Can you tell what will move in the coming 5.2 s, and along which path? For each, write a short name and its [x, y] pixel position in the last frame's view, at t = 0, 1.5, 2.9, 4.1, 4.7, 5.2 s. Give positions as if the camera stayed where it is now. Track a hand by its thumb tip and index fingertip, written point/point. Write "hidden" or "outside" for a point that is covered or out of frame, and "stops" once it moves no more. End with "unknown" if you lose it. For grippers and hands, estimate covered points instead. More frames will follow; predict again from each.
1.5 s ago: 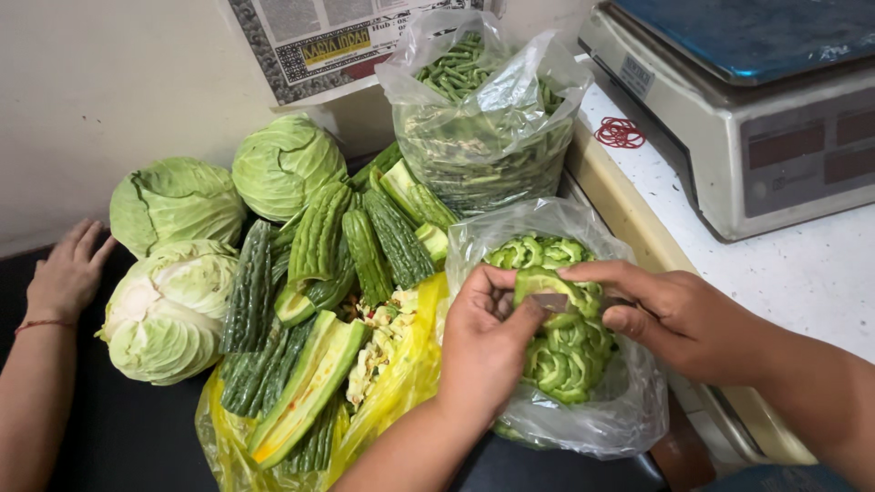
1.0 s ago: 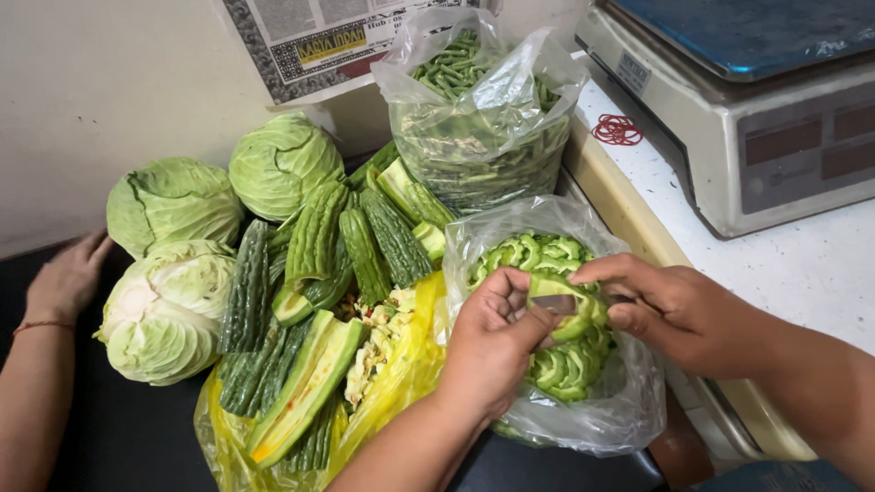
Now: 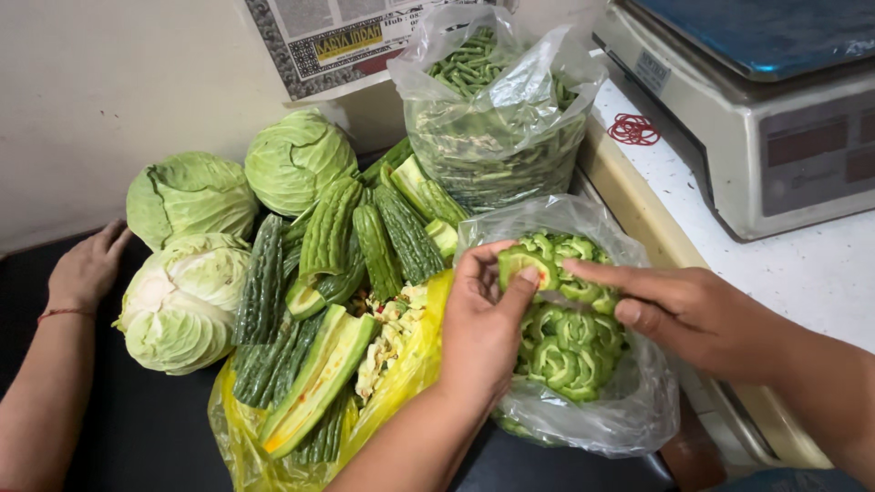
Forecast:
small paring knife: [591, 302] [606, 297] [602, 304] [646, 272] [581, 296] [579, 302]
short piece of halved bitter gourd: [525, 269] [568, 297] [586, 334] [524, 265] [526, 274] [525, 277]
left hand: [530, 271]/[516, 248] [563, 300]/[554, 285] [575, 322]/[600, 312] [525, 272]/[520, 244] [534, 279]/[517, 251] [537, 283]/[516, 252]
right hand: [620, 312]/[573, 268] [628, 310]/[590, 268] [637, 318]/[590, 295] [622, 294]/[587, 233] [587, 313]/[557, 257] [587, 314]/[554, 255]

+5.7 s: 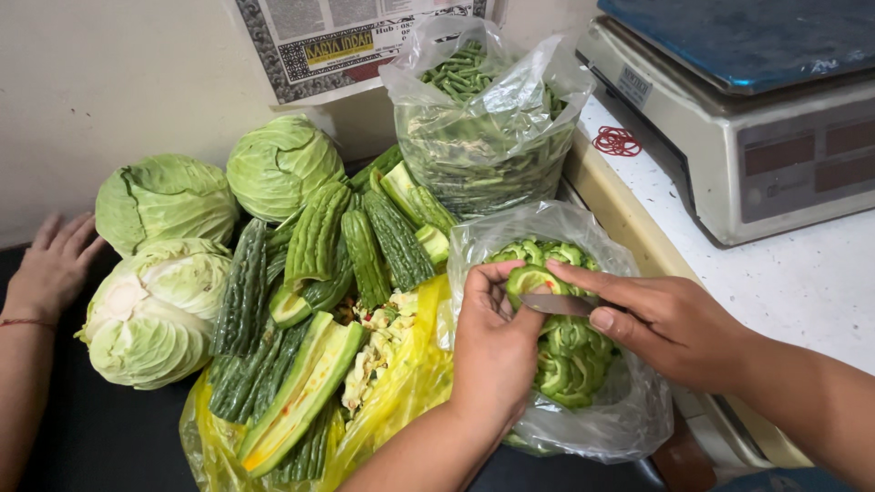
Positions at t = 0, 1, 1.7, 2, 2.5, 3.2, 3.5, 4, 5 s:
small paring knife: [584, 306] [605, 300] [603, 307] [613, 314] [616, 319] [599, 310] [597, 307] [601, 310] [606, 306]
short piece of halved bitter gourd: [533, 286] [557, 283] [581, 311] [585, 320] [582, 336] [536, 270] [538, 273] [548, 281] [563, 285]
left hand: [543, 291]/[522, 266] [546, 289]/[539, 275] [574, 311]/[578, 294] [572, 332]/[590, 298] [575, 332]/[607, 309] [536, 279]/[529, 253] [541, 287]/[526, 255] [555, 296]/[540, 271] [555, 292]/[550, 279]
right hand: [596, 318]/[562, 266] [621, 314]/[584, 260] [617, 318]/[580, 279] [628, 329]/[579, 278] [637, 329]/[584, 299] [617, 322]/[581, 274] [613, 319]/[575, 273] [615, 320]/[571, 264] [623, 321]/[582, 267]

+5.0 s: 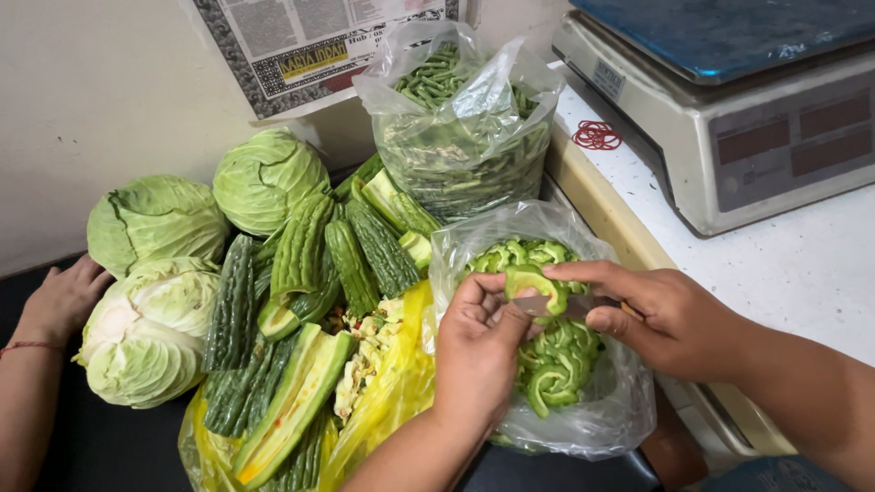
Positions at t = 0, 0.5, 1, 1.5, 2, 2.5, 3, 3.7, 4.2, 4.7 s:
small paring knife: [577, 307] [579, 308] [584, 315] [590, 311] [589, 305] [591, 281] [570, 316] stops
short piece of halved bitter gourd: [535, 288] [553, 305] [568, 324] [564, 334] [564, 339] [526, 295] [516, 278] [512, 282] [512, 285] [526, 290]
left hand: [527, 295]/[522, 282] [541, 306]/[540, 291] [551, 334]/[558, 306] [547, 335]/[571, 311] [555, 329]/[569, 315] [519, 286]/[523, 274] [515, 286]/[500, 267] [518, 295]/[491, 271] [518, 295]/[492, 276] [525, 307]/[502, 285]
right hand: [593, 323]/[553, 269] [594, 323]/[558, 274] [592, 328]/[556, 280] [610, 323]/[559, 302] [615, 317]/[571, 297] [615, 303]/[574, 273] [588, 333]/[547, 274] [582, 323]/[545, 273] stops

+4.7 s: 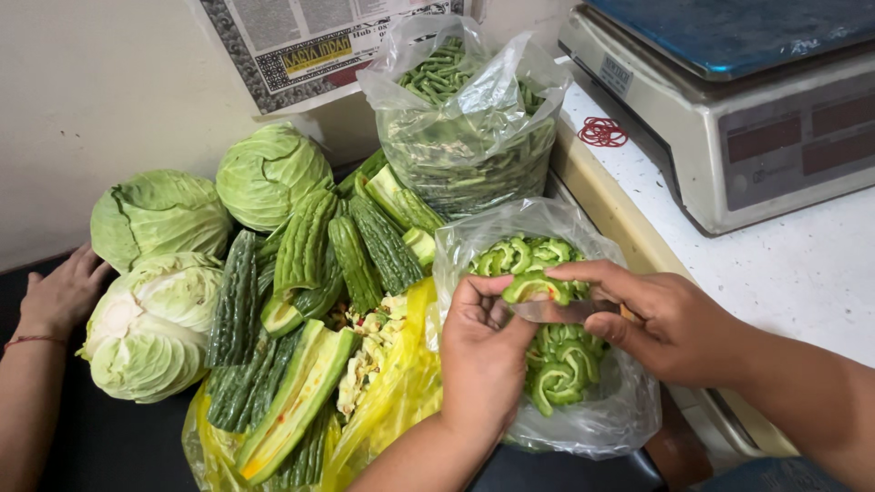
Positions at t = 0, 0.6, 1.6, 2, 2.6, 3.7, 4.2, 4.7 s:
small paring knife: [574, 312] [577, 309] [590, 305] [588, 309] [597, 321] [595, 297] [572, 313] [572, 315]
short piece of halved bitter gourd: [535, 288] [552, 298] [565, 301] [573, 311] [580, 341] [513, 278] [516, 284] [516, 292]
left hand: [533, 306]/[510, 283] [553, 315]/[526, 289] [556, 310]/[549, 279] [557, 313]/[552, 296] [564, 338]/[572, 311] [514, 282]/[500, 260] [523, 295]/[498, 276] [521, 296]/[496, 282]
right hand: [588, 328]/[556, 270] [587, 322]/[562, 277] [611, 322]/[569, 271] [607, 322]/[568, 275] [616, 332]/[569, 306] [623, 313]/[581, 265] [584, 329]/[545, 278] [586, 331]/[547, 279]

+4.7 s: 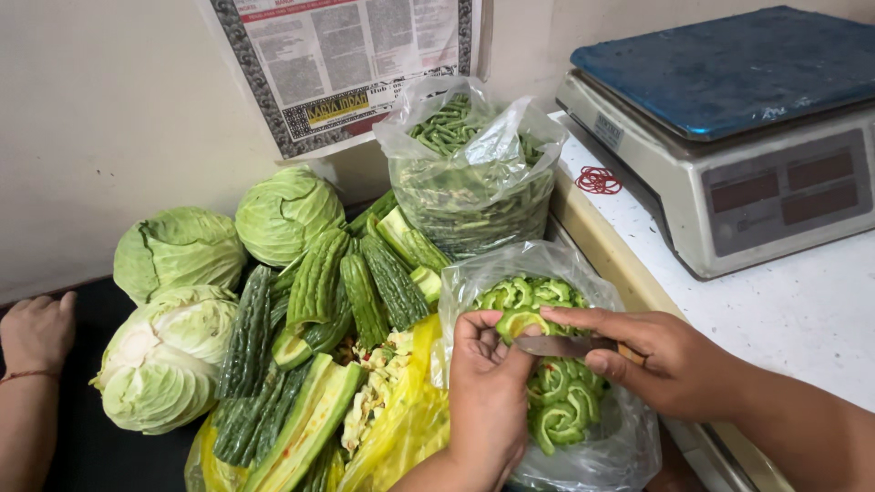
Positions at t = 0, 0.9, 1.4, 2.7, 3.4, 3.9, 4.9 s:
small paring knife: [577, 347] [577, 346] [582, 342] [598, 358] [597, 330] [579, 346] [585, 347]
short piece of halved bitter gourd: [524, 325] [551, 332] [568, 337] [589, 377] [563, 351] [523, 317] [550, 328]
left hand: [529, 329]/[505, 316] [555, 347]/[529, 328] [564, 347]/[545, 323] [573, 378]/[586, 348] [561, 342]/[564, 326] [527, 323]/[509, 309] [547, 338]/[530, 324]
right hand: [591, 362]/[553, 314] [590, 361]/[554, 310] [602, 355]/[577, 324] [606, 369]/[565, 335] [627, 346]/[579, 320] [595, 362]/[549, 306] [601, 363]/[559, 309]

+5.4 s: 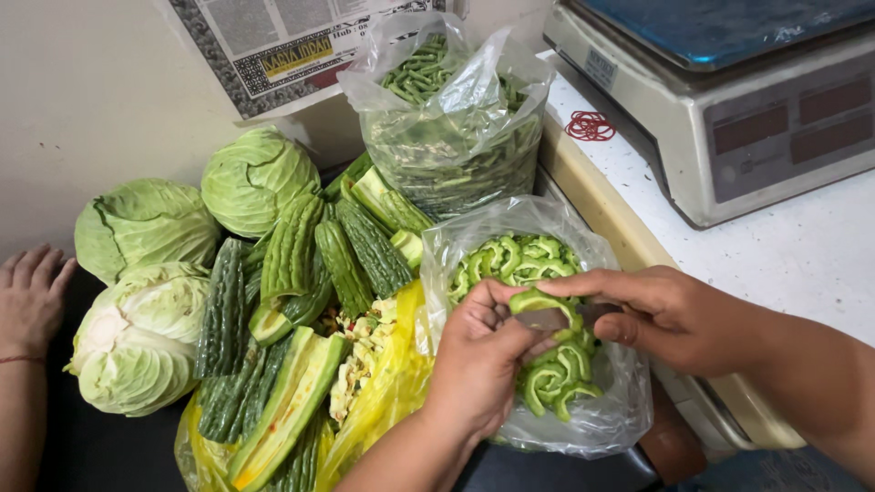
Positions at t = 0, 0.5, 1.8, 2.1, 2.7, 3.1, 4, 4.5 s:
small paring knife: [577, 316] [576, 305] [569, 341] [564, 316] [560, 308] [561, 309] [561, 305] [566, 310]
short piece of halved bitter gourd: [547, 306] [539, 294] [586, 387] [509, 282] [503, 285] [506, 289] [520, 293] [533, 300]
left hand: [539, 318]/[529, 301] [521, 300]/[515, 289] [573, 369]/[584, 348] [506, 285]/[491, 267] [508, 292]/[484, 281] [510, 294]/[487, 288] [520, 302]/[495, 293] [531, 311]/[510, 298]
right hand: [595, 331]/[555, 287] [597, 321]/[550, 274] [603, 347]/[581, 344] [589, 329]/[543, 283] [573, 327]/[532, 268] [576, 329]/[531, 272] [582, 322]/[536, 273] [591, 324]/[546, 285]

